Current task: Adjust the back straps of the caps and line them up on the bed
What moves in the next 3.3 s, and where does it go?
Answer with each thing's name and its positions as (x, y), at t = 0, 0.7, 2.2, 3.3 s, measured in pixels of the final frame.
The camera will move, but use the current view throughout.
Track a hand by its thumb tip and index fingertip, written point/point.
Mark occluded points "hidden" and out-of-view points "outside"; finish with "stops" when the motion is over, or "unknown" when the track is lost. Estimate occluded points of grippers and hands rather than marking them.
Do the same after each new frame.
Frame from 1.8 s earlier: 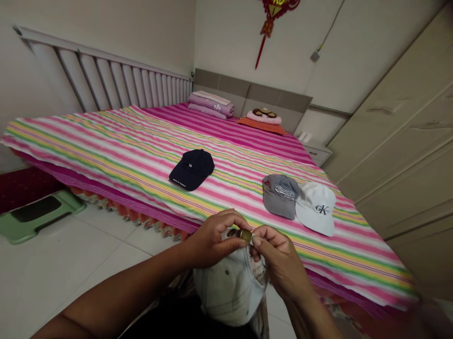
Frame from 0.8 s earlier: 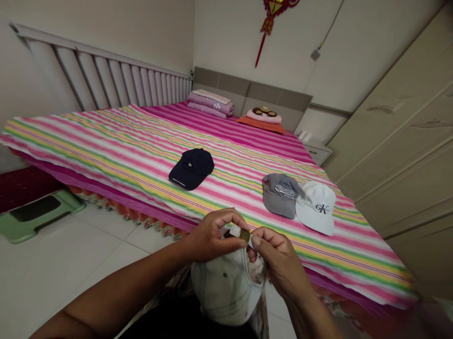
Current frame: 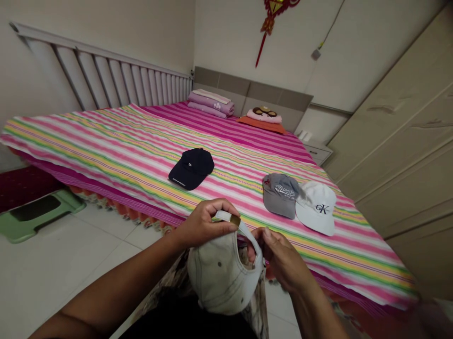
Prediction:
white cap with small dark polo logo: (222, 270) (221, 273) (219, 281) (218, 271)
left hand: (237, 227)/(237, 217) (238, 230)/(240, 219) (238, 225)/(236, 232) (227, 218)/(227, 223)
right hand: (263, 227)/(250, 245) (250, 231)/(250, 245) (241, 240)/(241, 236) (255, 246)/(246, 252)

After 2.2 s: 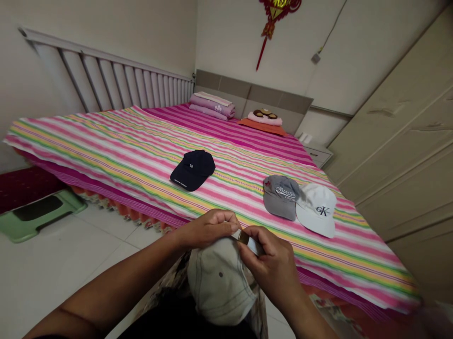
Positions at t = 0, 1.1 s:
white cap with small dark polo logo: (220, 281) (219, 271)
left hand: (239, 226)/(236, 232) (228, 219)/(228, 224)
right hand: (242, 241)/(241, 237) (255, 247)/(247, 252)

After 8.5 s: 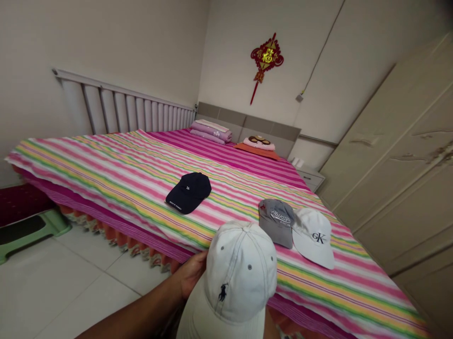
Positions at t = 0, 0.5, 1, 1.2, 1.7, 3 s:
white cap with small dark polo logo: (235, 281) (227, 269) (222, 252) (223, 244) (241, 207) (243, 201)
left hand: (219, 250)/(235, 256) (213, 233)/(219, 233) (207, 223)/(210, 225) (209, 218)/(213, 219) (230, 195)/(230, 197) (235, 204)/(235, 202)

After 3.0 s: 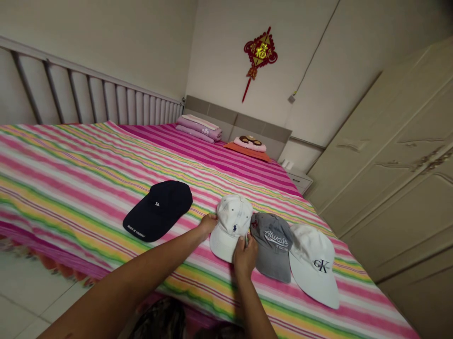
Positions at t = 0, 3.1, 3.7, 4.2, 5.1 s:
white cap with small dark polo logo: (231, 225) (229, 237) stops
navy baseball cap: (160, 209) (177, 189) outside outside outside
left hand: (221, 222)/(221, 220) (146, 217)/(149, 205) outside outside outside

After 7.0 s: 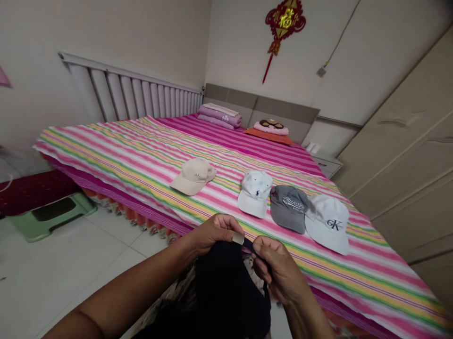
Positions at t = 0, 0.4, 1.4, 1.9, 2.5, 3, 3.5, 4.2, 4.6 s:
navy baseball cap: (230, 292) (230, 292) (231, 298) (231, 299) stops
left hand: (240, 238)/(241, 232) (236, 237)/(242, 234) (245, 253)/(248, 240) (245, 252)/(248, 241) (245, 251)/(252, 238) (243, 250)/(249, 239) (241, 253)/(245, 236) (244, 259)/(248, 236) (243, 256)/(245, 246)
right hand: (252, 242)/(257, 256) (249, 241)/(252, 252) (251, 243)/(254, 255) (252, 243)/(253, 251) (251, 241)/(255, 253) (250, 241)/(253, 252) (250, 247)/(251, 258) (255, 247)/(249, 258) (250, 258)/(251, 268)

